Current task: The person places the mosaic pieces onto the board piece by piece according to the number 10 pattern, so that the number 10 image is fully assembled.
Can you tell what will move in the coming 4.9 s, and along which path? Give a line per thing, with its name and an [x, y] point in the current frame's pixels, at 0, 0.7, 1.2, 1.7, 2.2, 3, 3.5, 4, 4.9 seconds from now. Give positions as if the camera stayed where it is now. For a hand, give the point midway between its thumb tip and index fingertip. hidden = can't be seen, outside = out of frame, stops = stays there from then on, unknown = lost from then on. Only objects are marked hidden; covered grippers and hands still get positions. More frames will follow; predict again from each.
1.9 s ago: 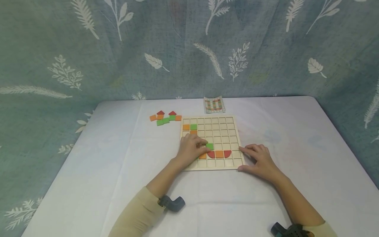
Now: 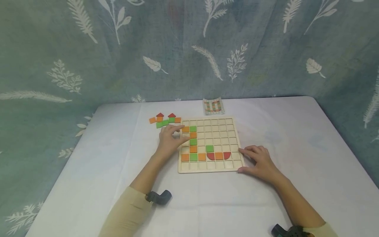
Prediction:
green square tile: [159, 125] [159, 125] [159, 125] [160, 125] [163, 129] [168, 136] [178, 137] [194, 139] [220, 145]
left hand: [181, 132] [162, 124] [152, 123] [153, 125] [154, 129] [161, 136] [171, 138] [188, 140] [213, 145]

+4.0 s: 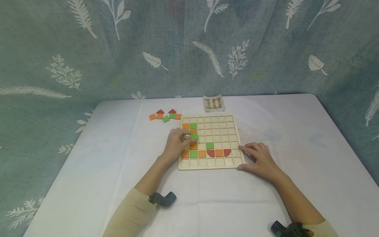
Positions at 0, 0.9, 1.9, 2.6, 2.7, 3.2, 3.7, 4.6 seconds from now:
green square tile: [194, 136] [220, 142] [225, 144] stops
left hand: [188, 137] [213, 143] [219, 144] [218, 143] [216, 142] [205, 134] [191, 130] [162, 120]

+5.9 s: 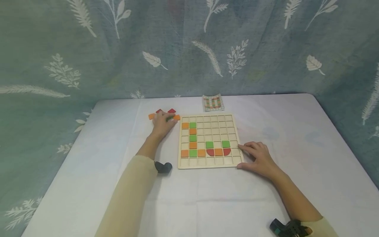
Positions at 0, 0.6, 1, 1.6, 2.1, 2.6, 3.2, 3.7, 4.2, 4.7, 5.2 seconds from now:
orange square tile: [177, 118] [176, 121] [172, 125] [179, 126] [191, 128] [204, 131] [219, 134] [224, 136] stops
left hand: [169, 118] [167, 121] [165, 126] [172, 127] [183, 128] [196, 131] [211, 135] [217, 136] [216, 136] [211, 133] [197, 128]

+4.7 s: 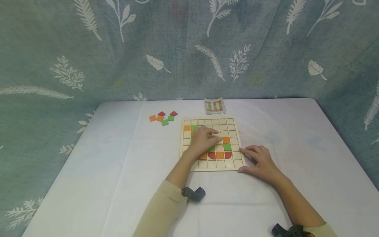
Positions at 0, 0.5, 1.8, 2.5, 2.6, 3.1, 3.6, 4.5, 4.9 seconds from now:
orange square tile: [153, 118] [153, 118] [152, 119] [152, 120] [152, 121] [152, 125] [157, 130] [171, 127] [180, 128]
left hand: [212, 136] [199, 130] [148, 118] [144, 120] [143, 120] [144, 125] [149, 129] [164, 127] [173, 128]

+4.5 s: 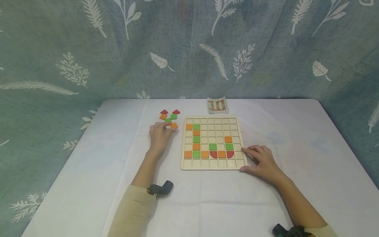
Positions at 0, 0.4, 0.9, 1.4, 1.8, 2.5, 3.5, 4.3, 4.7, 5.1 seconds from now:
orange square tile: [174, 126] [183, 127] [194, 129] [208, 134] [213, 139] stops
left hand: [167, 126] [176, 127] [188, 129] [201, 135] [206, 138] [204, 135] [179, 121] [163, 118] [163, 120] [164, 123]

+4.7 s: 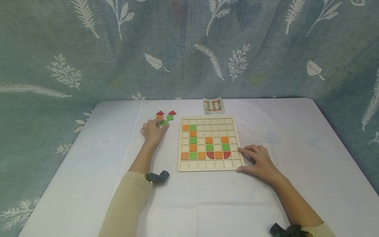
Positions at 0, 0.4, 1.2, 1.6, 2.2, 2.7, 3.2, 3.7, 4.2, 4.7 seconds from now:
green square tile: [165, 123] [166, 126] [177, 126] [187, 126] [202, 125] [213, 126] [223, 132] stops
left hand: [159, 122] [160, 124] [172, 125] [181, 126] [196, 124] [208, 126] [218, 131] [218, 131] [213, 130] [201, 124]

